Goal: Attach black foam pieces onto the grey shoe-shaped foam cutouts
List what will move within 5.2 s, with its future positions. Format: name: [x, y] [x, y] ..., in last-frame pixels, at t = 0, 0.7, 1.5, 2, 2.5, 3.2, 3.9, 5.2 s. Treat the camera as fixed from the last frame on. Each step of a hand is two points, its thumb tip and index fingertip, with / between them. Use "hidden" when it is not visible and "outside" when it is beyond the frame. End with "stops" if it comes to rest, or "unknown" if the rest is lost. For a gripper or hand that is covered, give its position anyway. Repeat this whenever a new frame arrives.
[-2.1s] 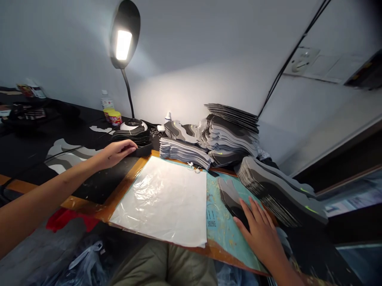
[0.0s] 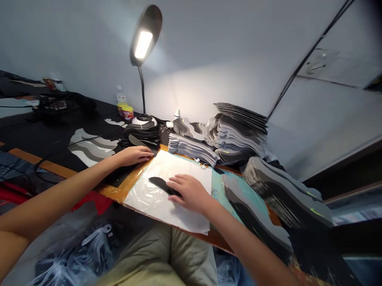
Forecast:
black curved foam piece: [166, 187] [176, 193] [199, 198] [199, 198] [199, 198] [197, 197] [172, 184] [185, 186]
grey shoe-shaped foam cutout: [90, 153] [90, 153] [84, 148] [95, 137] [130, 143] [206, 186] hidden [194, 173]
left hand: [149, 157]/[152, 156] [76, 191]/[86, 178] [61, 147]/[62, 146] [87, 134]/[78, 126] [127, 149]/[125, 145] [203, 175]/[200, 187] [195, 187]/[187, 186] [188, 180]/[183, 180]
right hand: [169, 198]/[166, 184] [182, 200]/[173, 194] [115, 163]/[109, 157] [116, 145]/[120, 133] [169, 166]/[166, 151] [215, 204]/[209, 205] [190, 184]/[188, 172] [209, 187]/[207, 187]

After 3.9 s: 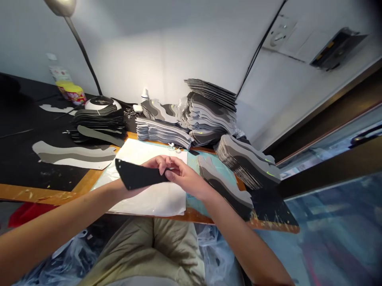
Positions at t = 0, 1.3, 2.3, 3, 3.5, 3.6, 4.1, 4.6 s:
black curved foam piece: [141, 176] [160, 174] [163, 169] [167, 178] stops
grey shoe-shaped foam cutout: hidden [157, 159] [157, 172] [165, 161] [169, 161] [170, 160] [173, 159] [173, 159]
left hand: [159, 175]/[156, 174] [158, 168]/[155, 168] [169, 167]/[160, 172] [175, 173]/[168, 175] [174, 175]/[167, 175] [174, 175]/[167, 175] [173, 177]/[168, 175] [175, 172]/[168, 174]
right hand: [159, 171]/[159, 159] [184, 170]/[183, 171] [178, 167]/[177, 167] [182, 174]/[181, 172] [182, 174]/[179, 172] [182, 174]/[180, 172] [184, 167]/[182, 168] [183, 167]/[182, 165]

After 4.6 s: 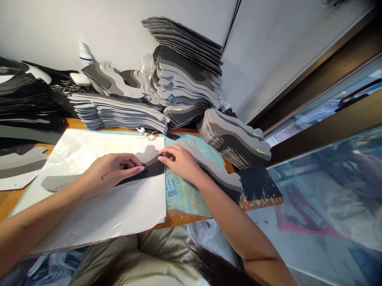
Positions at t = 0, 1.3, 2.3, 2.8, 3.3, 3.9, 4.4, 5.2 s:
black curved foam piece: [145, 172] [141, 184] [142, 184] [141, 183] [124, 187] [121, 187] [121, 184] [121, 184]
grey shoe-shaped foam cutout: [109, 173] [104, 177] [105, 177] [104, 176] [101, 178] [106, 174] [111, 171] [111, 173]
left hand: [147, 169]/[140, 170] [141, 179]/[132, 181] [140, 179]/[131, 182] [141, 179]/[131, 181] [136, 181]/[126, 181] [133, 181]/[125, 181] [111, 183]/[107, 185] [110, 186]/[107, 184]
right hand: [160, 158]/[159, 155] [154, 176]/[159, 173] [155, 172]/[160, 170] [157, 174]/[161, 171] [138, 219]/[142, 176] [124, 229]/[138, 178] [118, 234]/[132, 182] [116, 234]/[133, 182]

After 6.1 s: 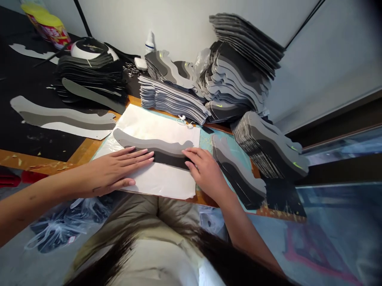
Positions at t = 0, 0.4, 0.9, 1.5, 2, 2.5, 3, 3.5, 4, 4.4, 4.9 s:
black curved foam piece: [162, 159] [171, 161] [170, 161] [171, 162] [174, 163] [174, 162] [174, 162] [169, 160] stops
left hand: [135, 183]/[153, 161] [155, 191]/[171, 156] [155, 194]/[171, 155] [154, 194]/[173, 162] [158, 192]/[178, 163] [157, 189]/[179, 167] [156, 189]/[178, 168] [168, 191]/[188, 171] [166, 190]/[188, 171] [166, 190]/[188, 172] [154, 157]/[160, 152]
right hand: [186, 164]/[179, 153] [185, 169]/[186, 159] [180, 162]/[187, 169] [181, 165]/[189, 170] [181, 165]/[192, 168] [184, 165]/[196, 168] [185, 165]/[196, 166] [185, 165]/[196, 166] [190, 163]/[195, 165] [203, 155]/[201, 146] [186, 170]/[186, 160]

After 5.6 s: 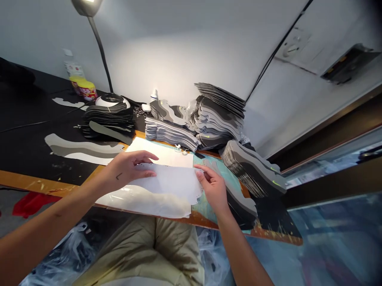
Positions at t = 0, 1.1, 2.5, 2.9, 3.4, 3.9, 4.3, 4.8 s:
black curved foam piece: hidden [167, 191] [167, 193] [167, 180] [183, 176] [205, 170] [225, 165] [226, 194]
grey shoe-shaped foam cutout: [164, 180] [160, 174] [161, 176] [163, 169] [173, 178] [171, 180] [204, 158] [226, 180]
left hand: [156, 172]/[154, 163] [134, 183]/[149, 180] [143, 184]/[152, 181] [156, 178]/[157, 176] [172, 171]/[171, 161] [165, 161]/[158, 164] [180, 150]/[185, 137] [106, 151]/[113, 148]
right hand: [198, 171]/[193, 168] [153, 182]/[153, 179] [159, 176]/[155, 171] [163, 187]/[163, 171] [188, 168]/[185, 169] [196, 176]/[195, 167] [240, 175]/[229, 166] [238, 213]/[235, 192]

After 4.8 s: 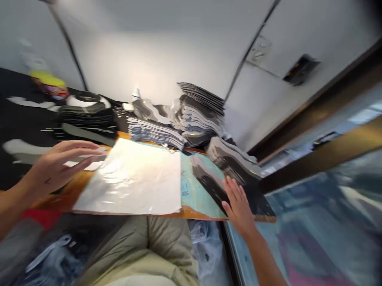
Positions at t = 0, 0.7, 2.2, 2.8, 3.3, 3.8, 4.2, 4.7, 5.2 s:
grey shoe-shaped foam cutout: [42, 153] [46, 161] [119, 168] stops
black curved foam piece: [88, 134] [88, 134] [140, 171] [139, 175] [140, 177] stops
left hand: [85, 155]/[93, 151] [63, 165]/[73, 149] [144, 167]/[144, 167] [142, 172]/[143, 171] [140, 174]/[142, 175] stops
right hand: [222, 202]/[219, 184] [202, 182]/[198, 170] [153, 163]/[154, 159] [149, 173]/[152, 169] [149, 175]/[152, 172] [148, 177]/[151, 172] [153, 168]/[153, 166] [154, 171]/[156, 170] [155, 171]/[156, 169]

